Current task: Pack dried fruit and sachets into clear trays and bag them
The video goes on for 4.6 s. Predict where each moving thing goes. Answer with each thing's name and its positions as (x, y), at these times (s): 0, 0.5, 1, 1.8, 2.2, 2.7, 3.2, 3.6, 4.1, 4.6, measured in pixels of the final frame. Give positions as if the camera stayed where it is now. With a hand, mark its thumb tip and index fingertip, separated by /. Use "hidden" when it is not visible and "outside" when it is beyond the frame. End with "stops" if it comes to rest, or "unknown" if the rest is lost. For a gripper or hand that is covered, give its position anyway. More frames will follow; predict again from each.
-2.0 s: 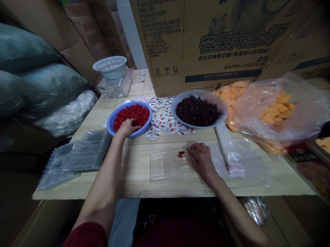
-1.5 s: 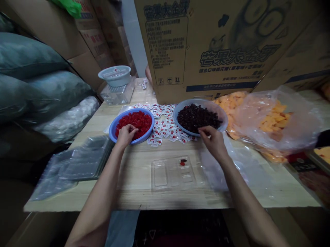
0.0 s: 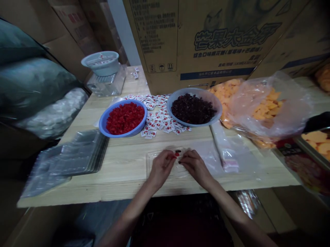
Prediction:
white and red sachet: hidden hidden hidden hidden hidden hidden hidden hidden (156, 131) (174, 155)
red dried fruit pieces: hidden hidden hidden (128, 120) (181, 161) (178, 166) stops
left hand: (175, 159)/(177, 157) (171, 153)/(175, 150) (134, 126)/(135, 126) (129, 118)/(128, 121) (181, 162)/(182, 161) (177, 166)/(179, 166) (129, 121)/(126, 116) (141, 127)/(144, 126) (158, 134)/(160, 130) (175, 155)/(175, 154)
right hand: (182, 162)/(179, 163) (184, 164)/(178, 159) (191, 154)/(186, 152) (196, 158)/(192, 157) (185, 164)/(183, 162) (184, 167)/(181, 167) (186, 168)/(181, 166) (198, 163)/(195, 161) (187, 154)/(183, 152) (174, 157)/(177, 161)

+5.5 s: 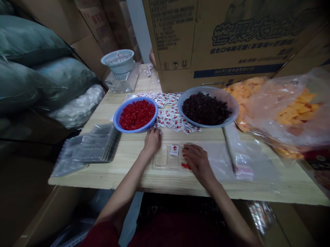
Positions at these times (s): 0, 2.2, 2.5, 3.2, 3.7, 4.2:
white and red sachet: (156, 129) (174, 164) stops
orange dried mango slice: hidden (277, 116) (294, 129) (162, 151) stops
left hand: (160, 135)/(161, 132) (172, 158)/(173, 155) (176, 155)/(177, 152) (158, 149)/(160, 148) (161, 150)/(162, 145) (166, 149)/(165, 145)
right hand: (186, 156)/(182, 151) (279, 111)/(281, 115) (298, 125)/(294, 129) (172, 153)/(171, 149) outside outside

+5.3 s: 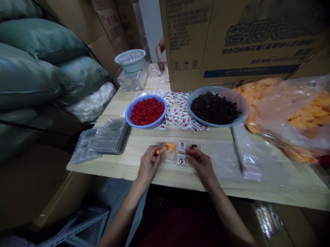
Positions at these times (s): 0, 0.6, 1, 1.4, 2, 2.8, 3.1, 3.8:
clear plastic tray lid: hidden hidden hidden (113, 136) (115, 135) (102, 125) (170, 140) (170, 150)
orange dried mango slice: (161, 150) (170, 155) (168, 156) stops
left hand: (162, 153)/(165, 149) (168, 156)/(170, 153) (186, 166)/(187, 148) (120, 136)/(119, 136) (120, 134)/(119, 138) (103, 135)/(107, 137) (167, 163)/(170, 166) (180, 162)/(179, 165)
right hand: (187, 155)/(185, 152) (173, 156)/(167, 153) (189, 142)/(175, 144) (193, 153)/(190, 148) (194, 159)/(192, 153) (182, 161)/(180, 156) (178, 148)/(170, 137) (178, 158)/(167, 150)

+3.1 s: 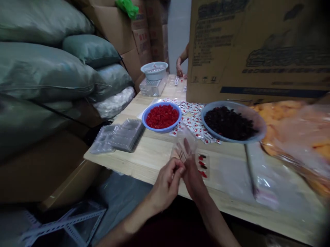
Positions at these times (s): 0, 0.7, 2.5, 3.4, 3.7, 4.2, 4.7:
clear plastic tray lid: (185, 145) (183, 156) (183, 166) (190, 166) (190, 158) (188, 162) (191, 173)
left hand: (180, 167)/(182, 170) (192, 169)/(191, 171) (141, 128)/(138, 129) (181, 158)/(178, 144) (176, 151)/(175, 144) (175, 154)/(173, 149) (182, 164)/(185, 155)
right hand: (192, 154)/(184, 143) (190, 165)/(179, 155) (192, 163)/(189, 157) (211, 172)/(216, 161) (207, 157)/(207, 148) (205, 160)/(203, 151) (218, 175)/(215, 167)

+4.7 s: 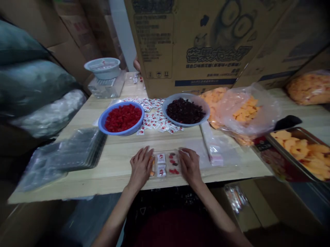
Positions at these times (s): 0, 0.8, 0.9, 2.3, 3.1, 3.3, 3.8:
clear compartment tray: (161, 165) (163, 163) (163, 163) (152, 161) (155, 159) (170, 154) (175, 157)
clear plastic tray lid: (161, 164) (161, 163) (161, 163) (151, 162) (155, 160) (169, 154) (174, 158)
clear plastic bag: (199, 151) (199, 151) (199, 151) (205, 152) (205, 152) (207, 154) (206, 151)
white and red sachet: (161, 158) (161, 157) (162, 156) (149, 156) (153, 154) (167, 148) (172, 152)
white and red sachet: (161, 172) (166, 169) (167, 168) (157, 165) (161, 162) (176, 157) (182, 160)
orange dried mango slice: (148, 155) (150, 159) (150, 159) (138, 164) (143, 163) (157, 157) (162, 160)
orange dried mango slice: (152, 172) (149, 169) (149, 168) (143, 174) (148, 173) (163, 166) (169, 171)
red dried fruit pieces: (174, 172) (175, 170) (175, 169) (166, 159) (170, 158) (186, 152) (188, 156)
left hand: (152, 159)/(153, 150) (144, 160)/(138, 152) (143, 161)/(136, 153) (144, 169)/(144, 164) (149, 168)/(149, 164) (162, 162)/(162, 157) (167, 165)/(165, 161)
right hand: (183, 157)/(179, 151) (221, 148)/(223, 139) (221, 150)/(223, 143) (194, 160)/(194, 157) (195, 151)/(199, 156) (195, 153)/(197, 156) (200, 153)/(200, 154)

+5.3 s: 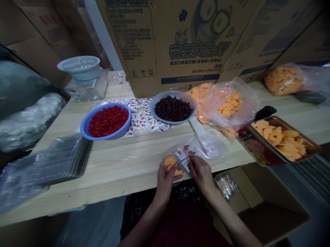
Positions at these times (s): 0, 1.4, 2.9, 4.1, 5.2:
clear compartment tray: (182, 158) (185, 161) (245, 212) hidden hidden
clear plastic tray lid: (182, 157) (185, 160) (245, 211) hidden hidden
clear plastic bag: (196, 151) (183, 162) (245, 210) hidden hidden
orange dried mango slice: (170, 161) (171, 165) (247, 205) hidden hidden
left hand: (176, 165)/(174, 160) (161, 160)/(159, 163) (230, 193)/(235, 183) (177, 168)/(174, 165) (34, 165)/(32, 164)
right hand: (191, 162)/(187, 159) (167, 196)/(168, 166) (267, 205)/(262, 211) unknown

